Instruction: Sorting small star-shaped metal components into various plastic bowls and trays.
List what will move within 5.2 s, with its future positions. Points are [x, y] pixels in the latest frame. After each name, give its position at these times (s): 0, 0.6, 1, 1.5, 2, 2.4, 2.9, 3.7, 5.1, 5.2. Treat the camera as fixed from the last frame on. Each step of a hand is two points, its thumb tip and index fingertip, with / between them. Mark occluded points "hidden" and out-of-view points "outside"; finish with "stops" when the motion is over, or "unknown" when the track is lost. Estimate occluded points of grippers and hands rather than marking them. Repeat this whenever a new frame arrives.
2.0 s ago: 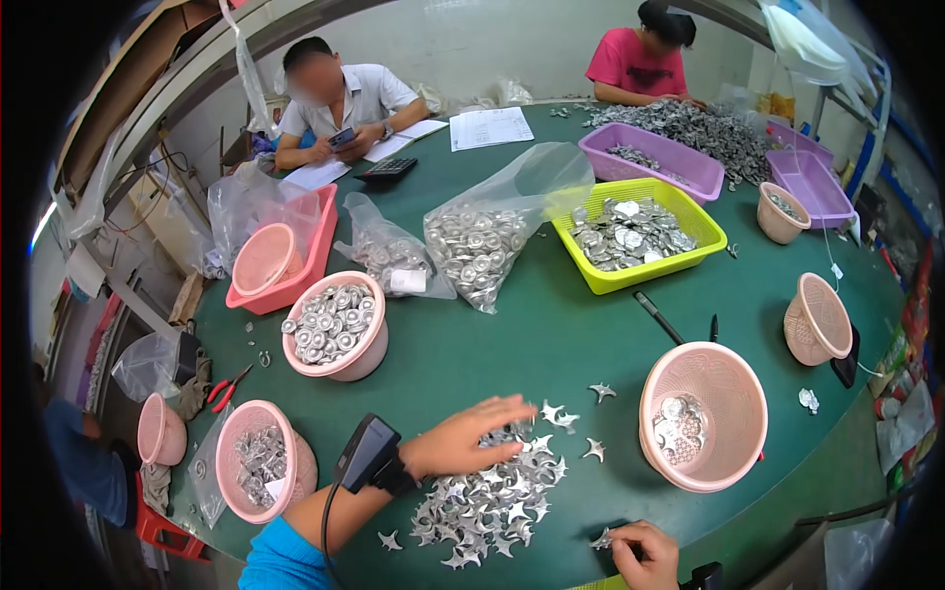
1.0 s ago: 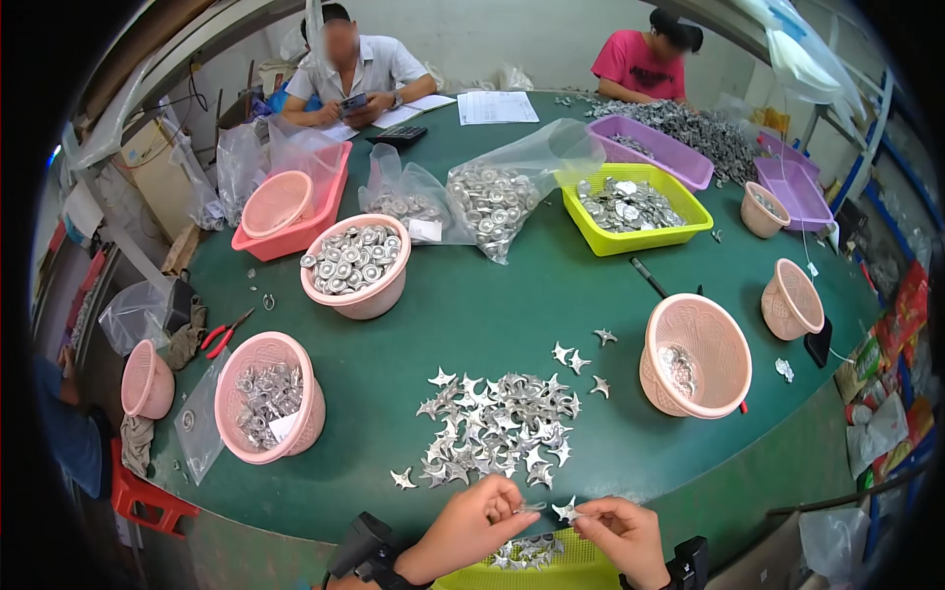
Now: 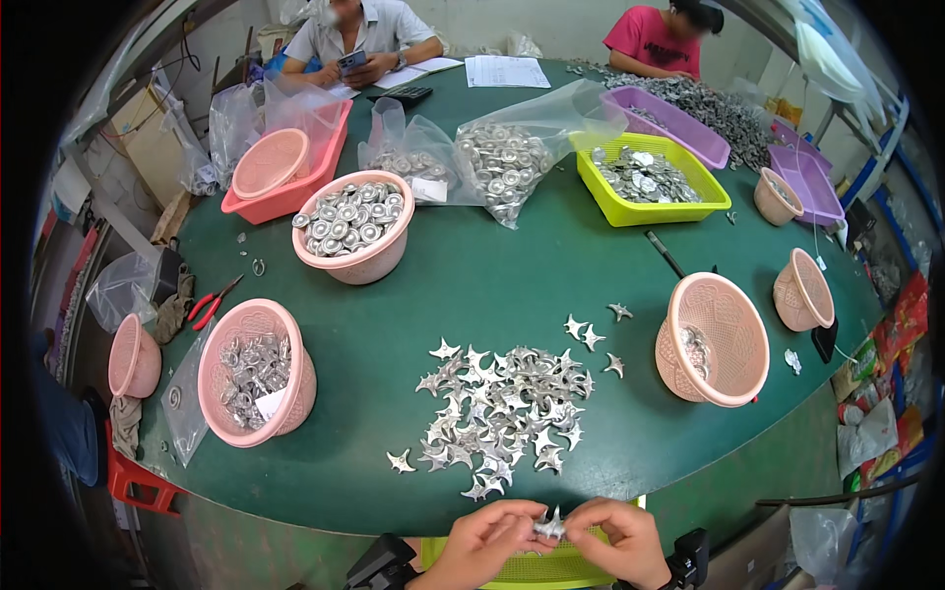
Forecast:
silver metal star: [477, 488] [485, 490] [497, 480] [489, 489] [477, 504] [481, 531] [473, 533] [490, 557] [492, 508] [496, 506]
silver metal star: hidden hidden hidden [553, 468] [530, 511] [536, 508] [530, 510] hidden hidden hidden
left hand: [532, 525]/[543, 508] [495, 505]/[481, 484] [496, 497]/[486, 482] [483, 487]/[479, 475] [512, 496]/[508, 485] [528, 528]/[526, 499] [510, 522]/[516, 504] [504, 524]/[520, 533] [491, 511]/[490, 488] [491, 510]/[490, 487]
right hand: [571, 537]/[569, 525] [511, 481]/[529, 467] [523, 479]/[538, 466] [556, 485]/[561, 469] [542, 518]/[540, 502] [549, 512]/[545, 499] [546, 514]/[541, 507] [565, 508]/[559, 502] [548, 472]/[561, 448] [549, 471]/[562, 448]

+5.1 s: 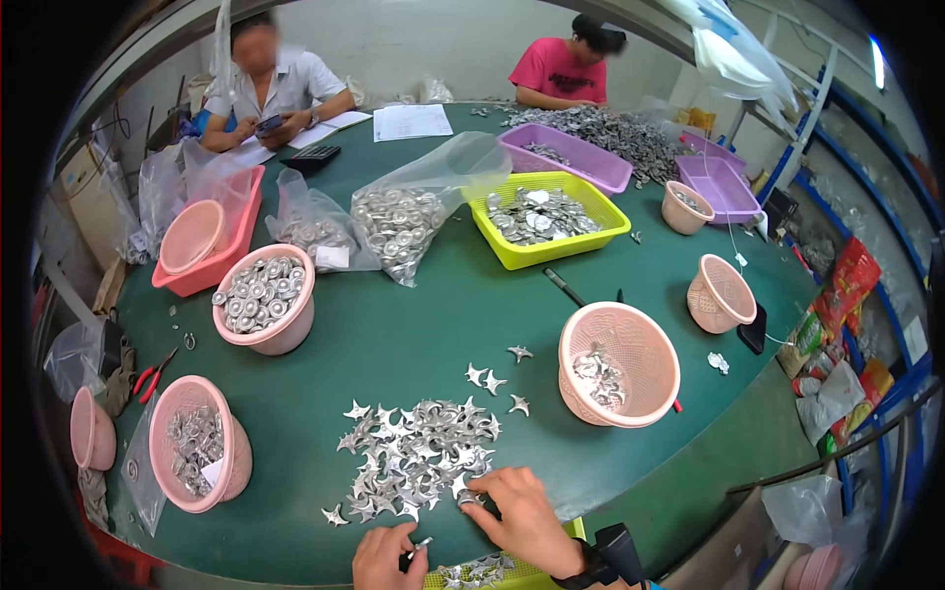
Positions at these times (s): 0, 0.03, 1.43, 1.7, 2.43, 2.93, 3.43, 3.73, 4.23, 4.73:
silver metal star: hidden hidden hidden hidden hidden hidden [623, 439] [616, 348] hidden hidden
left hand: [423, 550]/[416, 530] [423, 550]/[416, 529] [591, 499]/[609, 503] [595, 502]/[604, 507] [575, 518]/[579, 519] [561, 521]/[565, 521] [582, 470]/[600, 452] [585, 487]/[598, 505] [573, 486]/[581, 502] [595, 468]/[607, 476]
right hand: [469, 509]/[477, 486] [470, 509]/[477, 486] [608, 398]/[605, 392] [577, 382]/[577, 374] [600, 369]/[604, 370] [597, 380]/[581, 366] [641, 423]/[619, 422] [626, 365]/[617, 351] [616, 384]/[609, 374] [657, 382]/[635, 377]

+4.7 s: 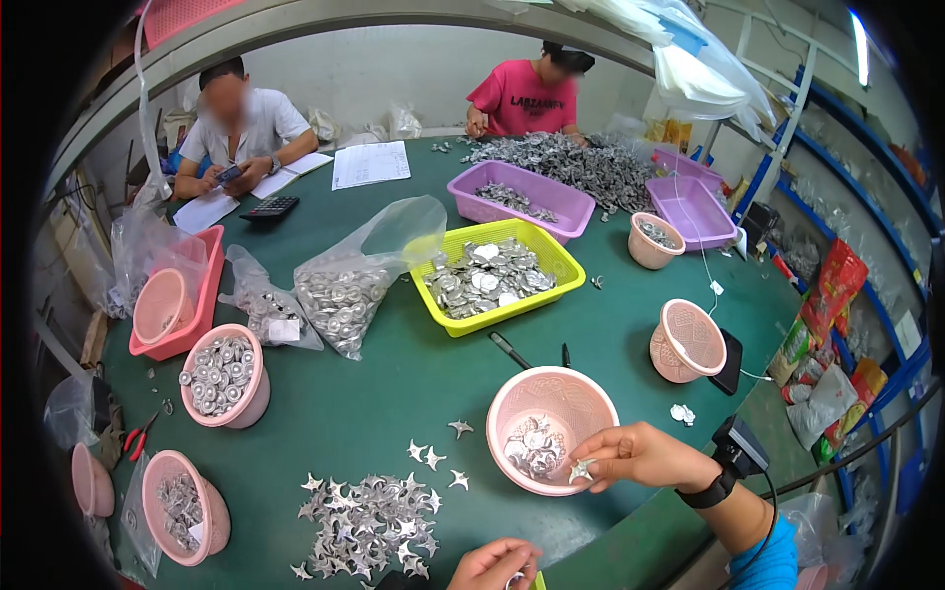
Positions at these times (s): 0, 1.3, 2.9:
silver metal star: [580, 471] [549, 552] hidden
left hand: [525, 551]/[538, 556] [541, 562]/[555, 555] [506, 582]/[503, 579]
right hand: [595, 466]/[574, 459] [579, 545]/[569, 546] [531, 470]/[531, 466]

